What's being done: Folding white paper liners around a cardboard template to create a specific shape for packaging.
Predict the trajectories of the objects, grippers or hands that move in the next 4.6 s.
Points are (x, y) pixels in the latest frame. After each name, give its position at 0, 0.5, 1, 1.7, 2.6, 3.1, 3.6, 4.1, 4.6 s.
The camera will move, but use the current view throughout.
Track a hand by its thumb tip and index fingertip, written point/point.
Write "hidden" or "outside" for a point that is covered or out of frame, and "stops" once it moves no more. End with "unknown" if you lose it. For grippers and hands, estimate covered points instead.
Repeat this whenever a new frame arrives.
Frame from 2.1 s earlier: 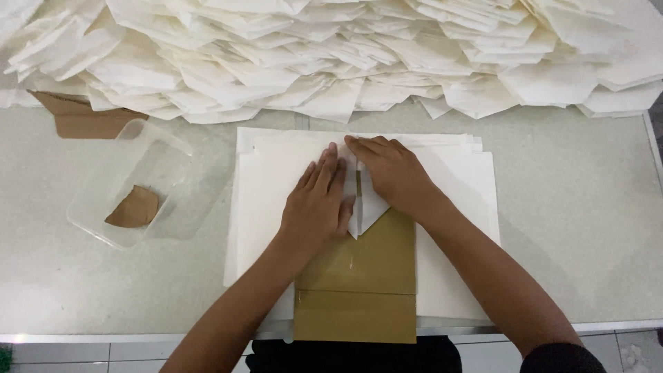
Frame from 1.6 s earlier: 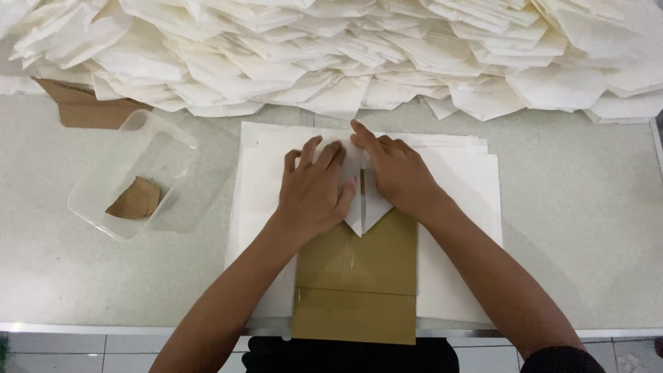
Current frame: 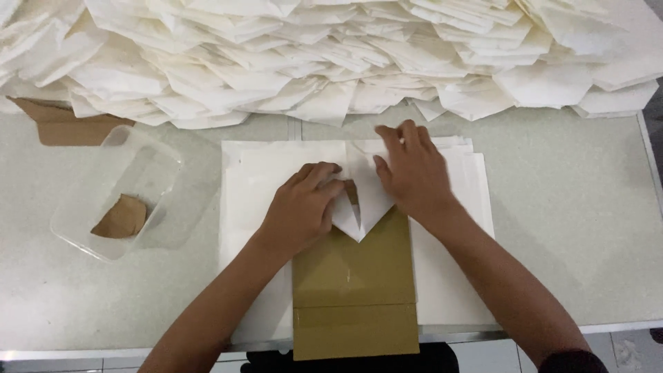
brown cardboard template: (354, 280) (349, 283) (347, 285) (340, 294) (352, 266) stops
folded white paper liner: (358, 197) (350, 203) (350, 206) (347, 214) (350, 187) (351, 197) (364, 202) (356, 201) (356, 200)
left hand: (331, 197)/(341, 192) (322, 187)/(318, 159) (339, 190)/(331, 165) (340, 186)/(330, 163) (325, 157)/(322, 140) (327, 165)/(327, 153) (359, 193)/(357, 189) (345, 195)/(342, 192) (342, 198)/(353, 179)
right hand: (380, 160)/(379, 132) (364, 196)/(373, 157) (360, 199)/(370, 160) (356, 223)/(360, 155) (367, 159)/(362, 129) (352, 159)/(347, 153) (357, 151)/(353, 145) (359, 178)/(359, 184) (362, 190)/(363, 178)

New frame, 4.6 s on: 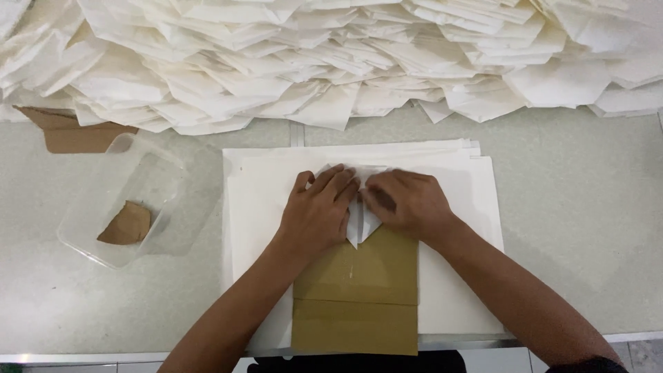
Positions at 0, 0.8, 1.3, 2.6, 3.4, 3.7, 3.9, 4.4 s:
folded white paper liner: (359, 205) (366, 202) (360, 201) (360, 190) stops
left hand: (345, 203)/(357, 184) (345, 206)/(362, 190) (326, 228)/(334, 208) (348, 191)/(348, 195) (346, 193)/(344, 188) (349, 191)/(348, 193) (351, 212)/(355, 190) (348, 211)/(358, 208)
right hand: (366, 195)/(366, 183) (383, 164)/(395, 162) (373, 232)/(373, 197) (371, 197)/(374, 189) (368, 194)/(370, 190) (367, 193)/(368, 190) (367, 194)/(367, 191) (361, 211)/(367, 198)

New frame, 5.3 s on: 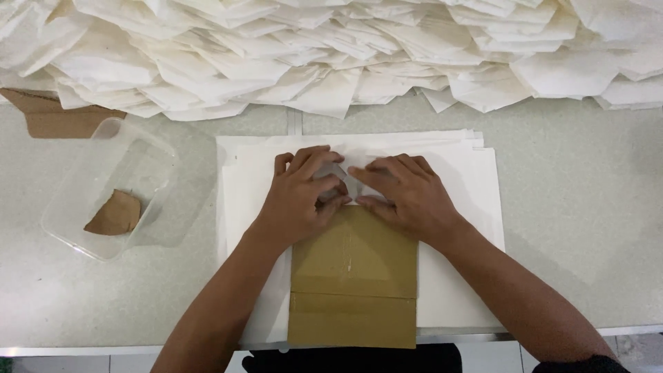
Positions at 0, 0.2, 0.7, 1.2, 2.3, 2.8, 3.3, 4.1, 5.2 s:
brown cardboard template: (353, 264) (354, 264) (353, 264) (353, 264) (355, 254) (356, 255) (357, 253) (357, 233) (413, 188)
folded white paper liner: (353, 179) (351, 179) (349, 179) (352, 179) (356, 162) (360, 162) (364, 161) (361, 140) (195, 56)
left hand: (346, 201)/(338, 194) (339, 203)/(331, 189) (327, 202)/(323, 201) (327, 200)/(352, 188) (331, 164)/(339, 158) (345, 172)/(339, 164) (349, 171)/(343, 148) (335, 127)/(340, 139) (75, 23)/(88, 15)
right hand: (358, 196)/(356, 174) (357, 197)/(356, 182) (359, 198)/(356, 182) (359, 198)/(359, 187) (377, 168)/(374, 161) (370, 176)/(377, 166) (373, 172)/(374, 151) (381, 129)/(369, 132) (471, 197)/(438, 129)

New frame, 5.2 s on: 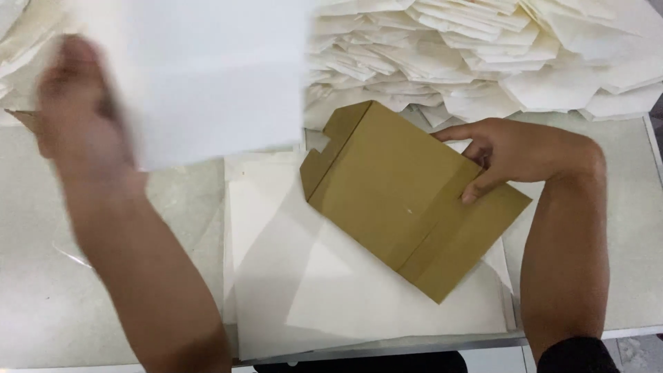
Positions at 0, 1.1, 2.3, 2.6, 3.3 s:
brown cardboard template: (409, 197) (388, 188) stops
folded white paper liner: (202, 78) (362, 210) outside outside outside
left hand: (92, 50)/(104, 43) (322, 160)/(312, 174) outside unknown
right hand: (464, 203)/(431, 140) (401, 153)/(400, 162) outside outside outside

